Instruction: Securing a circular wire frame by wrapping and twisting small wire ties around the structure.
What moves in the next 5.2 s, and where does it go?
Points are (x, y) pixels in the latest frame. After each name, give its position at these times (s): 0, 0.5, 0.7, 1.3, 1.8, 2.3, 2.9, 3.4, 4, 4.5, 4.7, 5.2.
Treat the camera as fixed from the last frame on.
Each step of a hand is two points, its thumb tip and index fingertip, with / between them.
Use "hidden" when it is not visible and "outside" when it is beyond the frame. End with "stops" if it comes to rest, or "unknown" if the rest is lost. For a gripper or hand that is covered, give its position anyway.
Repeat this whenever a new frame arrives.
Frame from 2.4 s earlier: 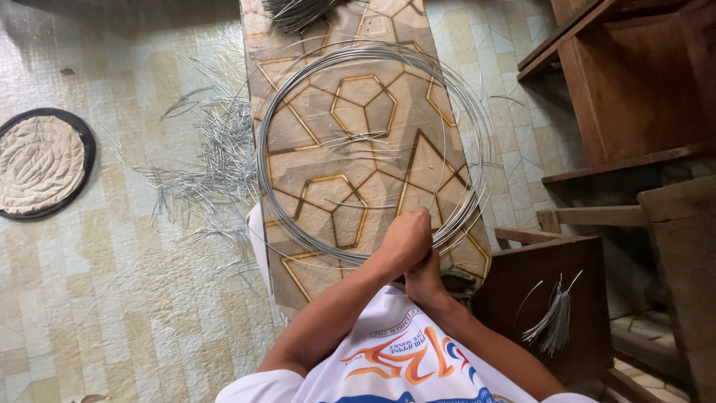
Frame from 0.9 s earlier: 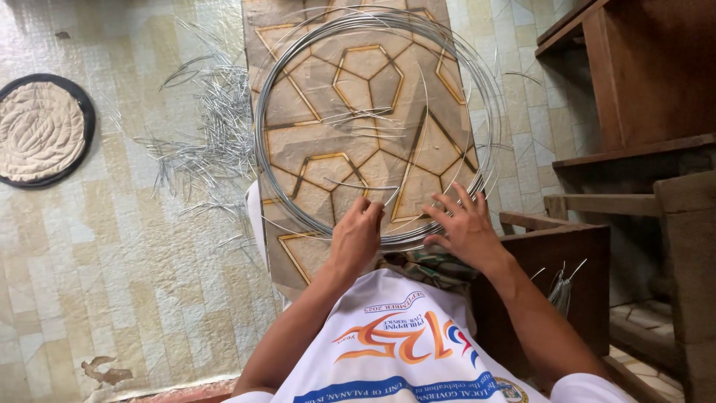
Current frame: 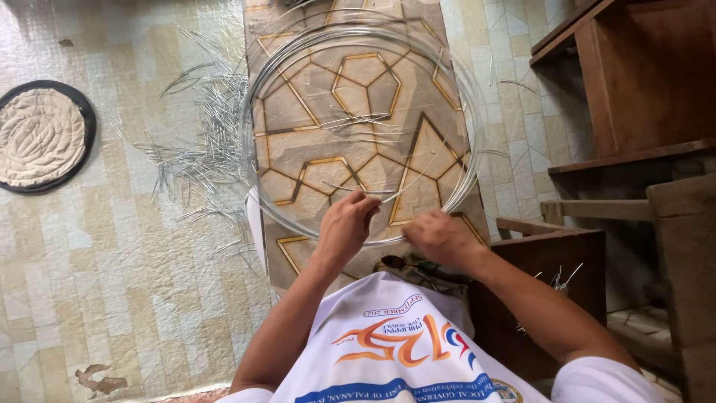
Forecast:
green-handled wire cutters: (423, 272) (423, 272) (423, 272) (423, 272) (423, 272) (423, 272) (423, 272) (410, 261) (415, 258) (407, 252) stops
left hand: (379, 208)/(378, 208) (370, 218)/(369, 213) (366, 218)/(365, 212) (361, 219)/(361, 216) (363, 220)/(362, 222) (358, 222)/(359, 227) (370, 223)/(365, 226) (367, 227)/(364, 225) (364, 226)/(357, 229) (364, 229)/(357, 234) stops
right hand: (409, 239)/(411, 235) (347, 243)/(358, 241) (349, 254)/(357, 238) (393, 207)/(396, 200) (393, 216)/(386, 210) (387, 220)/(385, 219) (386, 220)/(384, 218) (425, 284)/(430, 268) (438, 273)/(441, 277) (422, 262)/(423, 268) (420, 263)/(421, 266) (419, 261)/(421, 259)

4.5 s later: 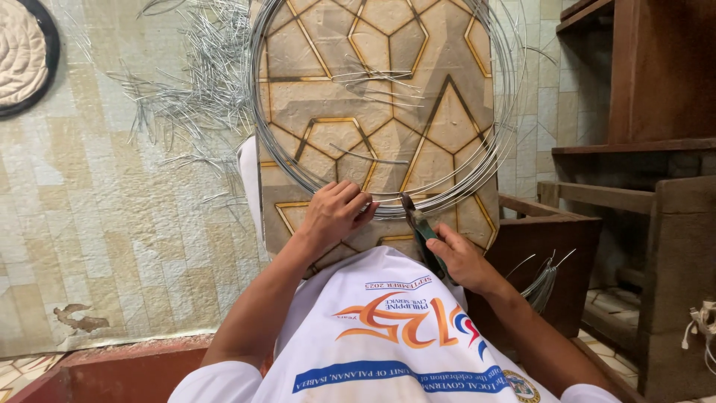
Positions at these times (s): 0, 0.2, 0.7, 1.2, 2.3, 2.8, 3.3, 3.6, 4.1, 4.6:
green-handled wire cutters: (425, 234) (424, 233) (424, 229) (431, 234) (437, 242) (446, 243) (457, 267) stops
left hand: (373, 200)/(365, 205) (375, 201)/(365, 206) (375, 203)/(365, 206) (381, 211)/(373, 214) (380, 214)/(373, 214) (373, 202)/(366, 206) (376, 211)/(366, 214) (379, 212)/(369, 217) (395, 215)/(389, 220) (373, 222)/(362, 218)
right hand: (428, 238)/(427, 244) (425, 239)/(425, 241) (425, 237)/(426, 234) (410, 253)/(429, 247) (428, 255)/(433, 257) (431, 247)/(439, 222) (407, 202)/(406, 200) (406, 202)/(406, 199) (411, 205)/(413, 198) (408, 214)/(407, 216)

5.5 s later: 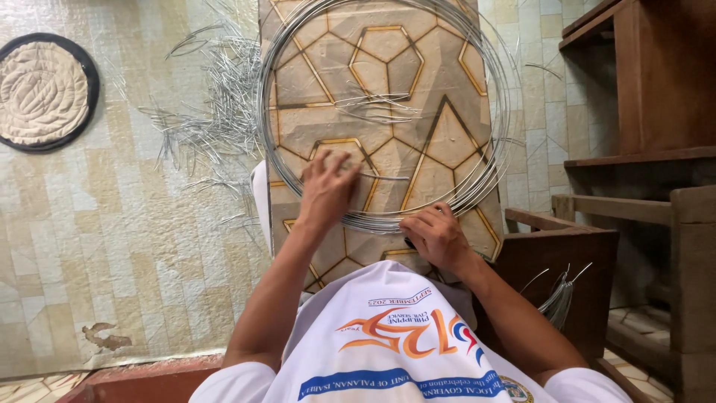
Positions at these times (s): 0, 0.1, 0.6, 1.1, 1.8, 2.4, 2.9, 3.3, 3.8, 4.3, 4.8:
large coil of silver wire: (384, 112) (384, 113) (385, 108) (385, 113) (381, 107) (381, 115) (374, 116) (370, 113) stops
short silver wire ties: (373, 176) (377, 177) (388, 221) (366, 213) (351, 211) (247, 187) (308, 189) (345, 190) stops
left hand: (361, 179)/(362, 168) (387, 182)/(392, 173) (399, 229)/(395, 216) (363, 221)/(364, 216) (345, 213)/(346, 210) (243, 172)/(252, 180) (290, 170)/(307, 168) (332, 178)/(335, 169) (333, 182)/(337, 171) (335, 184)/(343, 172) (329, 180)/(336, 172)
right hand: (402, 229)/(403, 227) (402, 228)/(402, 226) (403, 228)/(409, 222) (424, 212)/(424, 203) (410, 222)/(423, 212) (313, 217)/(330, 216) (379, 218)/(375, 215) (397, 211)/(396, 208) (400, 211)/(402, 212) (399, 211)/(401, 211) (394, 215)/(393, 211)

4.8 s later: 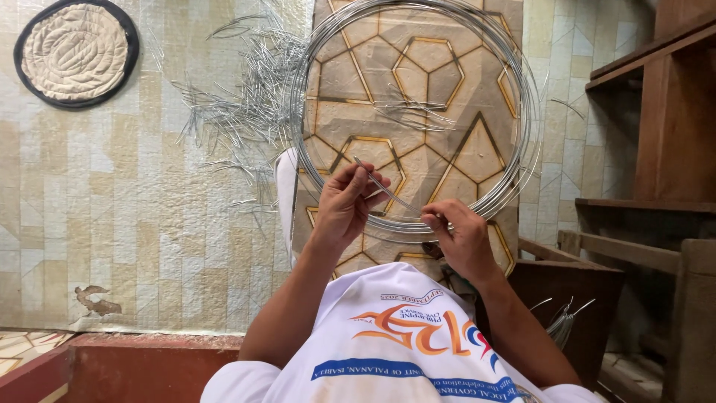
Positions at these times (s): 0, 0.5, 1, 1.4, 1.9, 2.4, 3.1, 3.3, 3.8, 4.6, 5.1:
short silver wire ties: (383, 187) (379, 192) (392, 204) (392, 204) (390, 206) (380, 223) (391, 175) (400, 174) (402, 168) stops
left hand: (363, 172)/(371, 166) (358, 174)/(364, 171) (402, 210)/(404, 201) (396, 205)/(394, 202) (395, 206)/(396, 208) (402, 216)/(411, 219) (380, 177)/(391, 169) (391, 185)/(397, 171) (410, 224)/(413, 219) (405, 233)/(409, 225) (402, 239)/(402, 236)
right hand: (423, 214)/(421, 211) (421, 217)/(418, 215) (419, 213)/(419, 213) (421, 212)/(420, 209) (422, 210)/(417, 209) (416, 208)/(413, 211) (416, 227)/(413, 225) (417, 225)/(413, 221) (413, 219)/(410, 221) (412, 226)/(409, 228) (408, 229)/(408, 234)

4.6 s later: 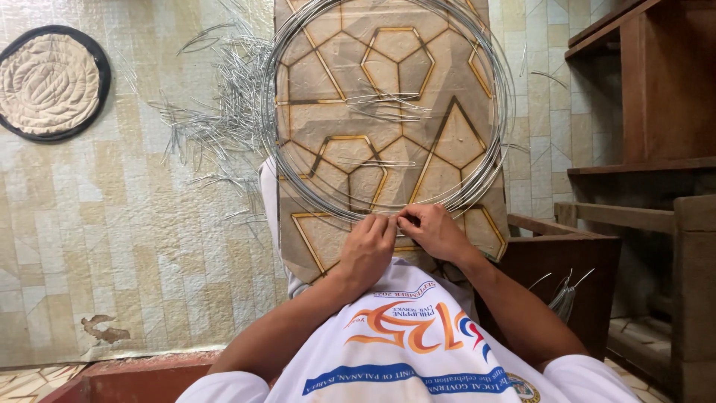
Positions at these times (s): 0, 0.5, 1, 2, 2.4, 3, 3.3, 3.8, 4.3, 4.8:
left hand: (393, 228)/(396, 220) (391, 235)/(391, 232) (391, 230)/(392, 224) (413, 226)/(414, 223) (412, 219)/(413, 216) (408, 224)/(414, 217) (407, 224)/(412, 218) (407, 227)/(410, 222) (449, 210)/(440, 183) (454, 187)/(438, 203)
right hand: (399, 220)/(397, 222) (395, 224)/(397, 229) (395, 222)/(394, 224) (412, 223)/(430, 205) (412, 218)/(426, 204) (408, 221)/(424, 205) (407, 219)/(421, 206) (410, 217)/(420, 209) (416, 218)/(417, 212) (410, 226)/(419, 218)

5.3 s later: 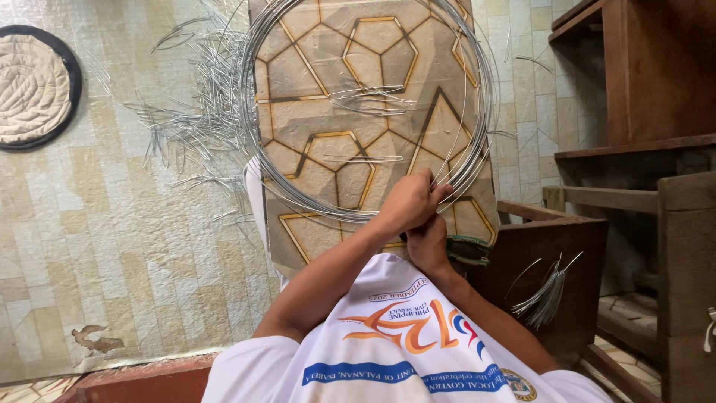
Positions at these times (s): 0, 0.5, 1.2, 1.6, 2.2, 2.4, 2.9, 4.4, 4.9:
large coil of silver wire: (367, 100) (367, 99) (367, 99) (367, 99) (368, 98) (366, 99) (367, 98) (392, 99) (392, 100)
left hand: (449, 188)/(431, 189) (443, 180)/(431, 188) (441, 178)/(432, 187) (440, 180)/(432, 187) (436, 186)/(429, 192) (414, 189)/(411, 194) (401, 199)/(397, 201) (377, 201)/(370, 201) (366, 218)/(364, 219)
right hand: (405, 223)/(406, 216) (407, 223)/(415, 215) (429, 203)/(416, 201) (422, 218)/(415, 213) (403, 236)/(410, 228) (430, 218)/(438, 191) (434, 206)/(438, 190) (400, 208)/(397, 195) (398, 215)/(402, 213)

